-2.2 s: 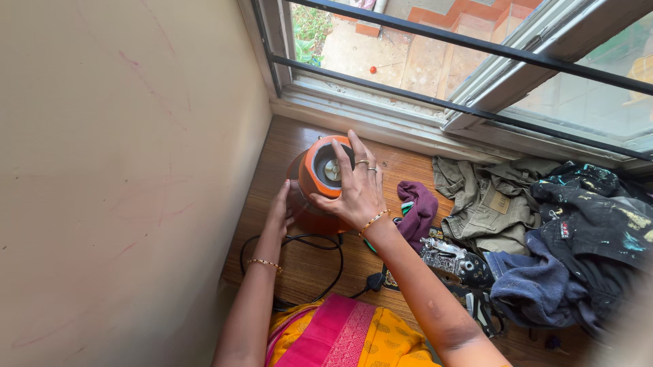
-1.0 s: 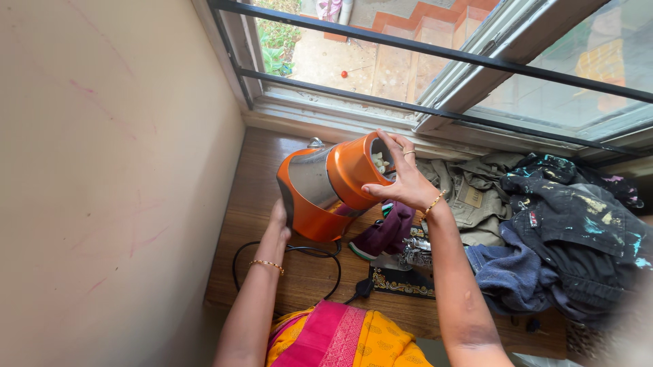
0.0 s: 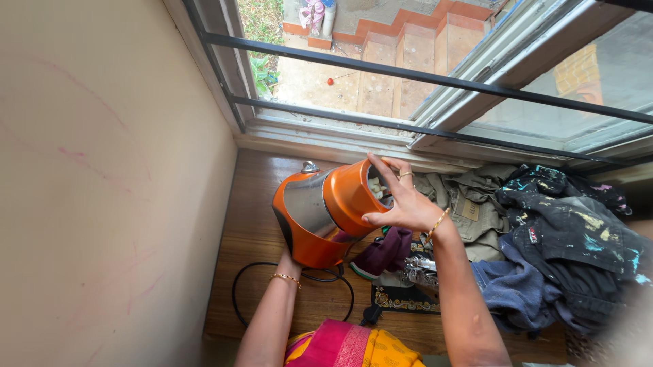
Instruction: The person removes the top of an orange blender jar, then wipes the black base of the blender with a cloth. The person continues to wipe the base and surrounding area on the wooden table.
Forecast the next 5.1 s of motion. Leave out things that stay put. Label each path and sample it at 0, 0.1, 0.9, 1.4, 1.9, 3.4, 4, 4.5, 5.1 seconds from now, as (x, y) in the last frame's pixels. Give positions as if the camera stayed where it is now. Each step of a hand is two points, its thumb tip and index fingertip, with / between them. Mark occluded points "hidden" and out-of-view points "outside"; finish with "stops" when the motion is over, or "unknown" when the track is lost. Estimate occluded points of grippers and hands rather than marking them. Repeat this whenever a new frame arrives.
orange and black blender base: (326, 211) (325, 210) (304, 233) (295, 252) (300, 262) (303, 239) (320, 238) (333, 239) (333, 234)
left hand: (318, 217)/(331, 210) (319, 220)/(330, 212) (309, 243)/(317, 233) (302, 260)/(316, 251) (252, 231)/(278, 220) (266, 245)/(241, 229) (287, 243)/(258, 228) (303, 242)/(269, 228) (275, 221)/(298, 219)
right hand: (368, 222)/(371, 156) (365, 222)/(368, 156) (357, 258)/(342, 186) (350, 267)/(332, 193) (356, 259)/(355, 190) (344, 223)/(327, 222) (354, 223)/(338, 219) (363, 218)/(348, 213) (366, 224)/(352, 217)

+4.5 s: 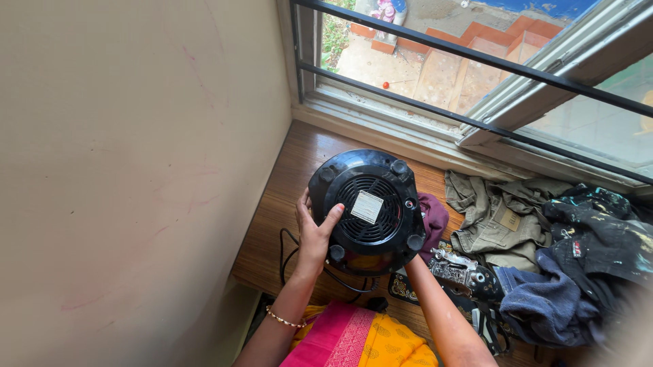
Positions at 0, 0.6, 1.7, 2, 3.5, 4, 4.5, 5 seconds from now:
maroon cloth with green trim: (432, 223) (432, 223) (418, 248) (395, 271) (414, 330) (429, 318) (427, 297) (428, 304)
left hand: (339, 206)/(309, 189) (316, 187)/(336, 192) (284, 202)/(290, 188) (296, 225)/(301, 215) (415, 349)/(413, 337) (421, 341)/(413, 323) (400, 304)/(390, 292) (380, 296)/(382, 282)
right hand: (396, 208)/(382, 201) (398, 214)/(385, 205) (415, 219)/(426, 212) (395, 251)/(401, 244) (421, 333)/(408, 315) (429, 335)/(429, 322) (433, 293)/(443, 281) (437, 321)/(441, 316)

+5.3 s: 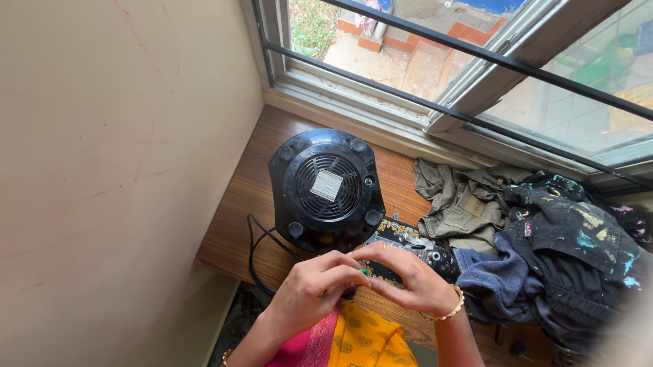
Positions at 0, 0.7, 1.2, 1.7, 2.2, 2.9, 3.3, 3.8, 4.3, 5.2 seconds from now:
maroon cloth with green trim: (359, 277) (363, 275) (390, 241) (387, 235) (388, 229) (379, 262) (383, 279) (323, 284) (348, 195) (369, 192)
left hand: (350, 282)/(362, 276) (338, 263)/(342, 249) (337, 184)/(356, 188) (340, 183)/(359, 186) (337, 168)/(352, 170) (374, 279)/(371, 261) (361, 309)/(359, 300) (284, 257)/(288, 252) (321, 235)/(261, 190) (321, 232)/(269, 192)
right hand: (365, 286)/(354, 260) (389, 287)/(395, 278) (424, 230)/(422, 232) (419, 231)/(417, 232) (408, 236)/(411, 228) (388, 270)/(394, 256) (398, 293)/(411, 280) (350, 275)/(349, 259) (299, 185)/(287, 173) (303, 177)/(284, 173)

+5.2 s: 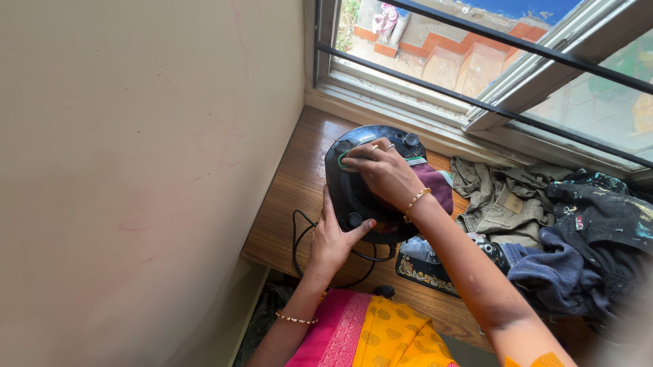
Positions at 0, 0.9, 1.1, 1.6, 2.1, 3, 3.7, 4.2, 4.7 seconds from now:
maroon cloth with green trim: (426, 183) (426, 185) (431, 189) (427, 187) (424, 188) (422, 189) stops
right hand: (360, 169)/(343, 164) (366, 174)/(346, 164) (372, 163)/(366, 144) (372, 178)/(347, 160) (376, 221)/(347, 209) (349, 172)/(328, 160) (321, 167)/(329, 150) (331, 196)/(339, 181) (325, 170)/(328, 151)

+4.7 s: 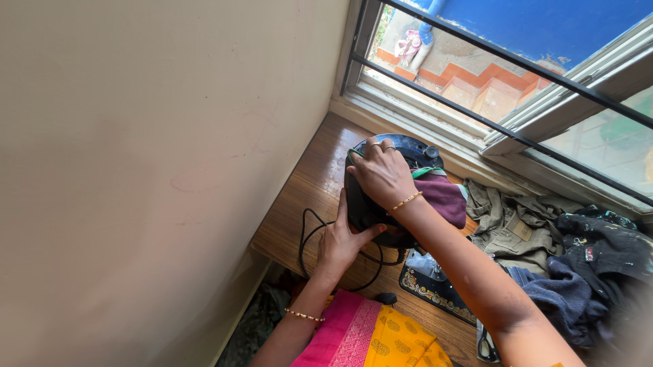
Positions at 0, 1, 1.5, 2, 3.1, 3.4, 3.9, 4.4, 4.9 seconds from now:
maroon cloth with green trim: (439, 199) (449, 208) (509, 232) (430, 264) (462, 259) (461, 259) (447, 262) (407, 269) (428, 250)
left hand: (386, 228)/(339, 186) (385, 232)/(340, 191) (373, 230)/(351, 195) (373, 216)/(371, 214) (367, 217)/(364, 222) (367, 219)/(366, 218) (373, 245)/(379, 236) (387, 222)/(376, 208) (376, 223)/(376, 220)
right hand: (349, 172)/(353, 154) (394, 237)/(392, 226) (593, 240)/(578, 235) (423, 236)/(423, 230) (376, 244)/(386, 210) (378, 245)/(388, 212) (404, 266)/(404, 258) (416, 259)/(427, 257) (440, 223)/(429, 212)

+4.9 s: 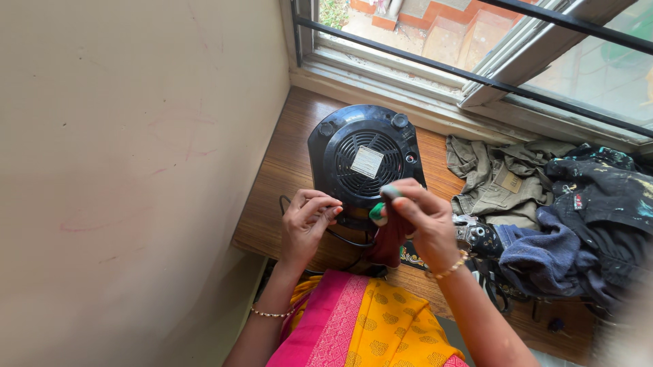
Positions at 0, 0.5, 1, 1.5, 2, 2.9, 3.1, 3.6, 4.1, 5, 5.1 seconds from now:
maroon cloth with green trim: (390, 229) (375, 247) (357, 235) (361, 239) (359, 244) (367, 256) (359, 261) (348, 288) (312, 238) (325, 235) (323, 235)
left hand: (339, 207)/(339, 204) (335, 208)/(334, 202) (335, 206)/(333, 200) (337, 206)/(334, 201) (332, 202)/(331, 197) (338, 237)/(336, 219) (362, 274)/(360, 257) (345, 282)/(353, 278) (287, 214)/(288, 200) (321, 211)/(311, 191) (318, 214)/(307, 195)
right hand: (399, 200)/(388, 189) (341, 205)/(335, 194) (353, 236)/(341, 213) (357, 225)/(345, 206) (353, 213)/(338, 193) (378, 250)/(371, 243) (375, 265)/(369, 258) (365, 272)/(368, 262) (345, 190)/(345, 176) stops

